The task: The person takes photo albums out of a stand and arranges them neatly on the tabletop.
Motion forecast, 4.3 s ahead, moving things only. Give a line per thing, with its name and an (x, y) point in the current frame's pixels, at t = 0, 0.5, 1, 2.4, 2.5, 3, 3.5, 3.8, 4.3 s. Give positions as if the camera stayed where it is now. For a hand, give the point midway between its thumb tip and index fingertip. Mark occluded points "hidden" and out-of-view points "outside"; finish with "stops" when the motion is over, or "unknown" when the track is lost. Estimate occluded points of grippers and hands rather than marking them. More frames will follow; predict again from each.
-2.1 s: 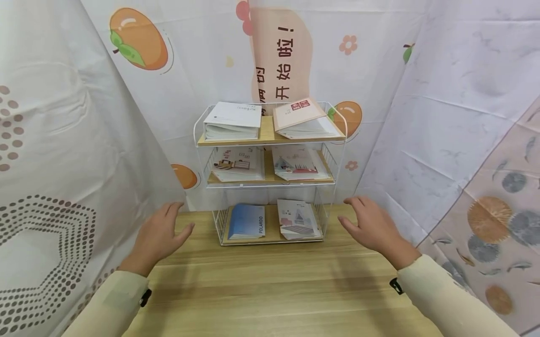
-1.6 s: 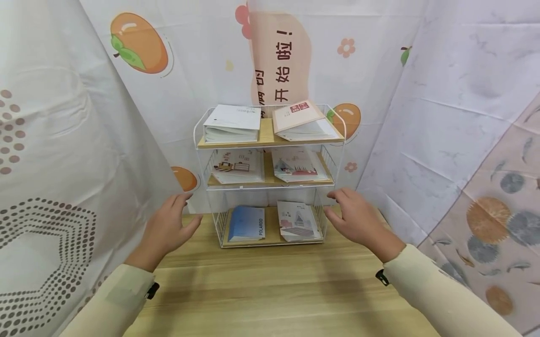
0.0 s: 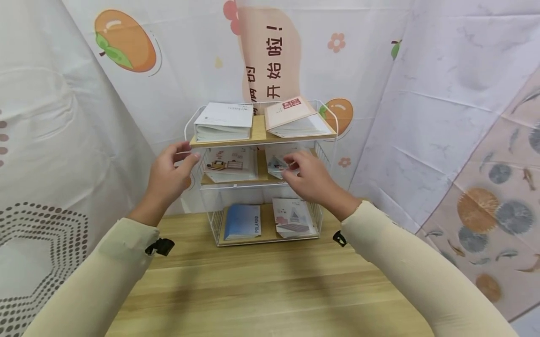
white photo album: (224, 120) (224, 120) (224, 120) (225, 120) (224, 120) (224, 122) (225, 126) (225, 127) (227, 131)
left hand: (189, 146) (186, 130) (186, 123) (195, 124) (195, 125) (193, 126) (190, 130) (189, 132) (190, 134)
right hand: (280, 165) (265, 149) (253, 137) (241, 140) (241, 141) (242, 142) (248, 140) (251, 136) (251, 142)

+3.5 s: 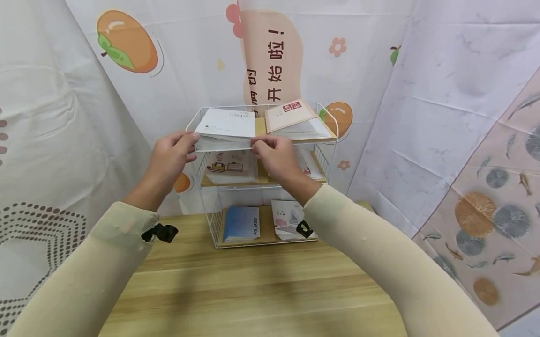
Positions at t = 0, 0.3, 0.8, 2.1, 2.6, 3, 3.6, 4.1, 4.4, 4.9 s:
white photo album: (226, 127) (227, 129) (228, 133) (229, 139) (230, 145) (230, 151) (232, 159) (234, 170) (235, 178) (237, 196)
left hand: (192, 131) (191, 133) (192, 136) (195, 150) (196, 163) (197, 173) (199, 184) (201, 195) (201, 204) (203, 221)
right hand: (250, 142) (253, 138) (253, 144) (251, 156) (252, 166) (254, 176) (257, 185) (258, 196) (259, 206) (259, 221)

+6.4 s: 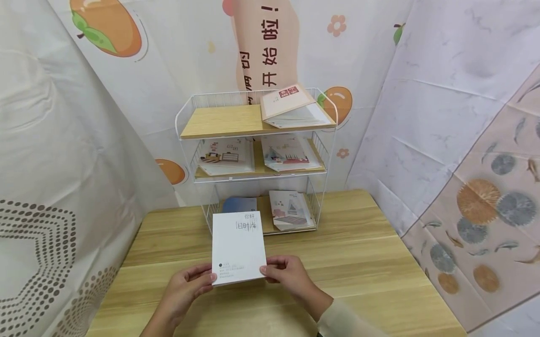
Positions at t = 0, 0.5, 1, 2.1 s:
white photo album: (238, 247) (242, 261) (245, 269) (232, 275)
left hand: (210, 273) (214, 285) (219, 295) (204, 303)
right hand: (259, 269) (260, 283) (262, 292) (252, 298)

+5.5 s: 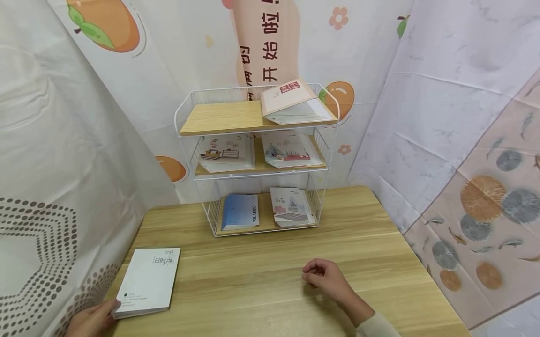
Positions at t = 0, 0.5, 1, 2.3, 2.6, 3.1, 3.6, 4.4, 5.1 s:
white photo album: (149, 280) (150, 280) (150, 281) (154, 308) stops
right hand: (302, 278) (300, 275) (302, 268) (308, 245) (310, 240) (312, 229) (313, 218) (317, 194) (320, 173)

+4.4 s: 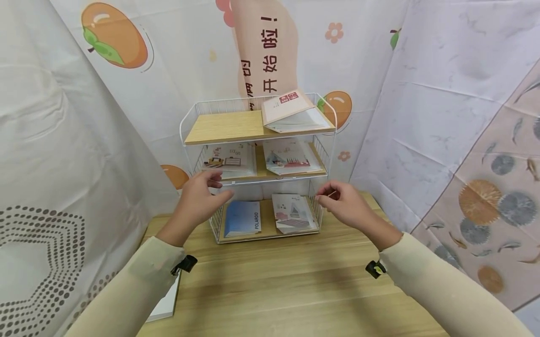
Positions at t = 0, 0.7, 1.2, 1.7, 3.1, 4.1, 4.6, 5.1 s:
pink-bordered photo album with red characters: (291, 110) (291, 110) (291, 110) (291, 110) (292, 111) (294, 115) (298, 118) (301, 121)
left hand: (224, 182) (238, 166) (250, 153) (258, 142) (267, 123) (268, 124) (270, 123) (273, 125)
right hand: (316, 198) (318, 178) (320, 163) (322, 150) (328, 128) (332, 126) stops

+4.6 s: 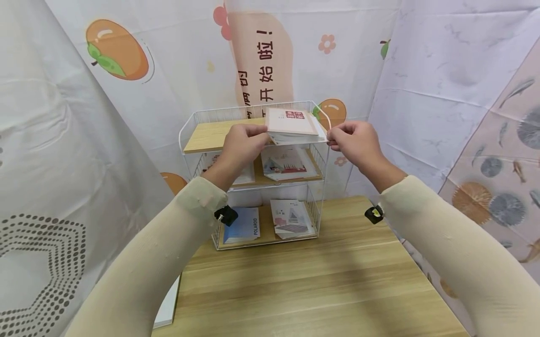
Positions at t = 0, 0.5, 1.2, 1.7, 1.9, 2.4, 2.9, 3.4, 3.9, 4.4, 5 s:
pink-bordered photo album with red characters: (294, 124) (296, 127) (297, 131) (297, 136) (297, 140) (297, 148) (297, 157) (293, 168) (286, 186) (282, 204) (277, 226)
left hand: (267, 130) (269, 132) (273, 139) (278, 154) (278, 158) (277, 167) (278, 177) (271, 191) (264, 210) (260, 229) (255, 251)
right hand: (329, 133) (326, 133) (327, 143) (325, 152) (324, 157) (323, 168) (323, 178) (318, 193) (312, 210) (307, 229) (301, 251)

